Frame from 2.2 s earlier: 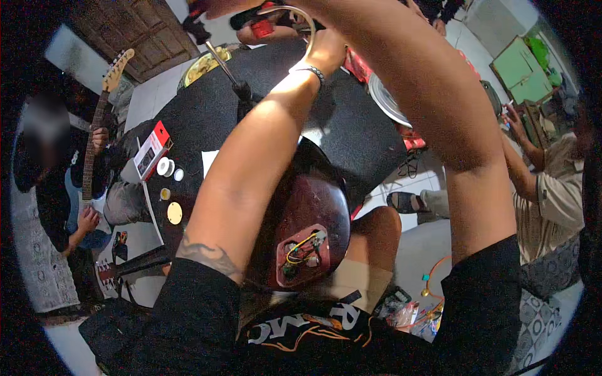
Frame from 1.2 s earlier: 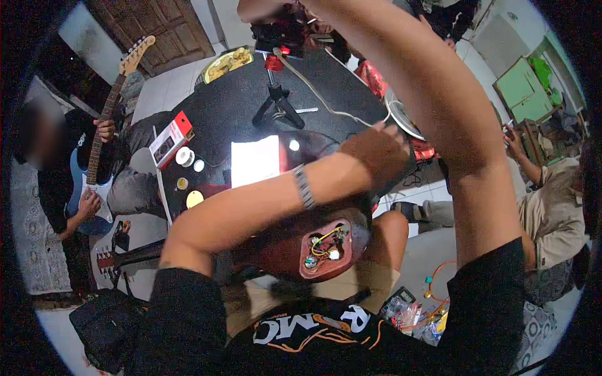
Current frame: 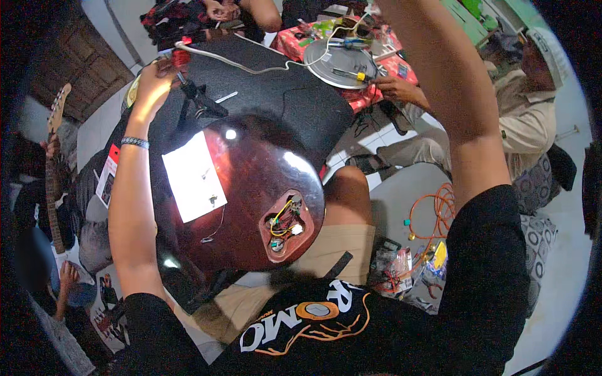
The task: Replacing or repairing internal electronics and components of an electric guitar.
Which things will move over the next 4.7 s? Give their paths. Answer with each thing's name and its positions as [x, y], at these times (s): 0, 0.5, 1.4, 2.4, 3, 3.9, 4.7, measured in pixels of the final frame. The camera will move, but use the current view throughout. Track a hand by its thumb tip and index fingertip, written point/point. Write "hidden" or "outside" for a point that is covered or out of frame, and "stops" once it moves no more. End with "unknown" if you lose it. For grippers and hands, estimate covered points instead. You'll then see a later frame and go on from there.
white charging cable: [287, 64] [308, 61] [275, 58] [251, 78] [257, 82] [265, 77] [266, 50]
red work light on black mini tripod: [181, 62] [166, 63] [168, 60] [166, 67] [168, 68] [168, 66] [177, 60]
left hand: [179, 66]/[184, 63] [179, 60]/[181, 50] [176, 60]/[179, 58] [177, 66]/[179, 65] [177, 67]/[177, 67] [174, 70]/[174, 72] [175, 76]/[175, 66]
right hand: outside [399, 76]/[405, 64] [353, 38]/[351, 32] [313, 26]/[318, 28] [317, 31]/[317, 32] [314, 36]/[316, 35] [396, 60]/[395, 48]

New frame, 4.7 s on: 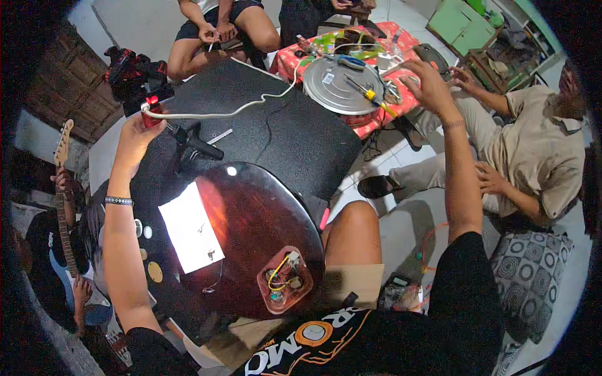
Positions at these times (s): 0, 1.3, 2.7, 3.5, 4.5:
red work light on black mini tripod: [156, 113] [152, 147] [176, 139] [161, 107] [171, 95]
left hand: [163, 121]/[163, 109] [168, 259]/[159, 244] [190, 131]/[182, 125] [190, 140]/[176, 136] [169, 84]/[169, 78]
right hand: [402, 79]/[400, 65] [346, 236]/[342, 220] [126, 33]/[142, 36] [183, 52]/[183, 48] [173, 49]/[182, 56]

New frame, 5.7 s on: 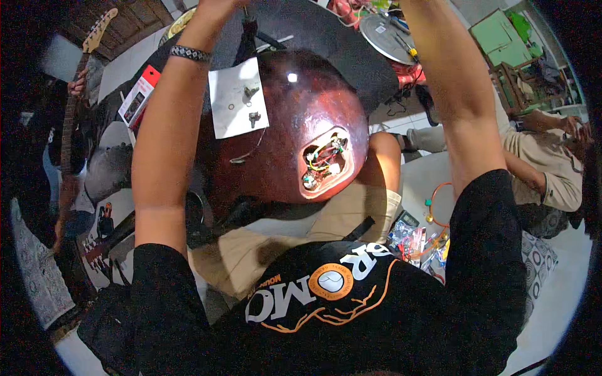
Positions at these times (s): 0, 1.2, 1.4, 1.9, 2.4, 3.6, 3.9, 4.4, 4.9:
red work light on black mini tripod: [248, 23] [247, 30] [248, 32] [236, 52] hidden hidden hidden hidden hidden
left hand: outside outside outside [199, 85]/[192, 72] [318, 166]/[318, 159] [324, 162]/[320, 158] stops
right hand: outside outside outside outside [352, 169]/[353, 161] [335, 164]/[334, 159] [331, 166]/[332, 159] [338, 166]/[339, 158] [337, 164]/[337, 159]

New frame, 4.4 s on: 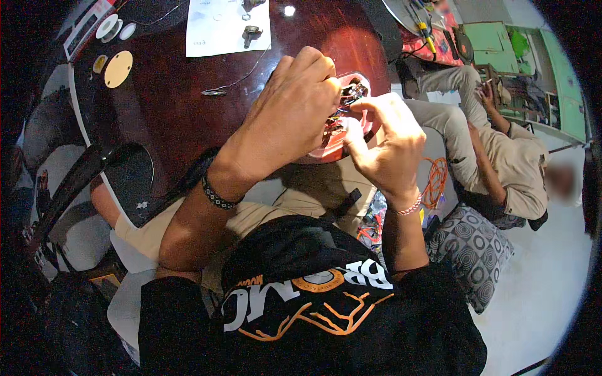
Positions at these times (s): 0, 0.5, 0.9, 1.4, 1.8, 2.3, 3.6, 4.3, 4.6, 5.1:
right hand: [355, 118]/[360, 108] [350, 115]/[354, 109] [346, 115]/[350, 109] [342, 117]/[348, 106] [340, 114]/[346, 105] [343, 114]/[343, 98] [347, 120]/[350, 109] [370, 124]/[378, 113] [398, 136]/[399, 137] [385, 167]/[388, 172]

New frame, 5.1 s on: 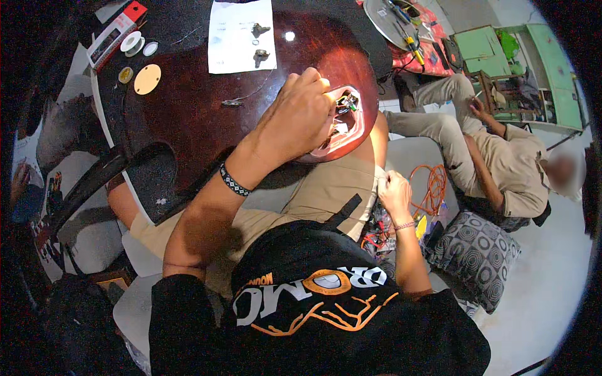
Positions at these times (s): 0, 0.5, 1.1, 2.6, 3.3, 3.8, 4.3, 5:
right hand: [383, 174]/[386, 179] [349, 129]/[351, 117] [346, 123]/[350, 119] [351, 103]/[350, 90] [349, 102]/[351, 93] [346, 105]/[346, 91] stops

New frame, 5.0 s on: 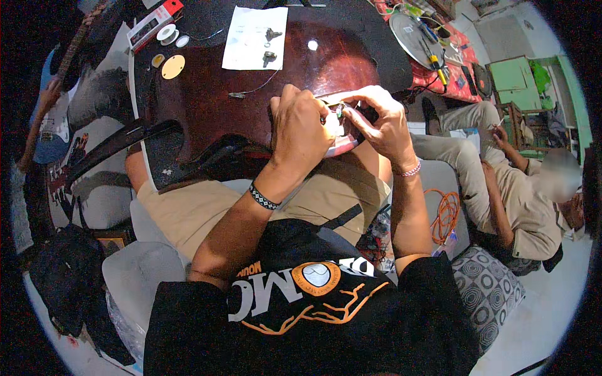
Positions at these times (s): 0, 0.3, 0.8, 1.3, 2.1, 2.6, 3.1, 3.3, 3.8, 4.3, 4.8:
guitar wiring bundle with potentiometers: [338, 113] [337, 113] [338, 113] [339, 114] [335, 114] [329, 121] stops
left hand: [331, 118]/[323, 113] [329, 117]/[322, 114] [330, 116]/[321, 113] [330, 115]/[323, 111] [322, 120]/[326, 109] [285, 129]/[283, 119] [253, 208]/[244, 210] [264, 208]/[254, 210] [266, 210]/[259, 206] [269, 220]/[264, 223] [264, 204]/[264, 205]
right hand: [346, 112]/[349, 99] [346, 112]/[349, 99] [346, 111]/[349, 100] [349, 113]/[350, 100] [353, 110]/[351, 99] [381, 103]/[379, 88] [383, 136]/[393, 125] [380, 136]/[393, 124] [390, 151]/[400, 142] [392, 162]/[404, 152] [382, 142]/[393, 133]

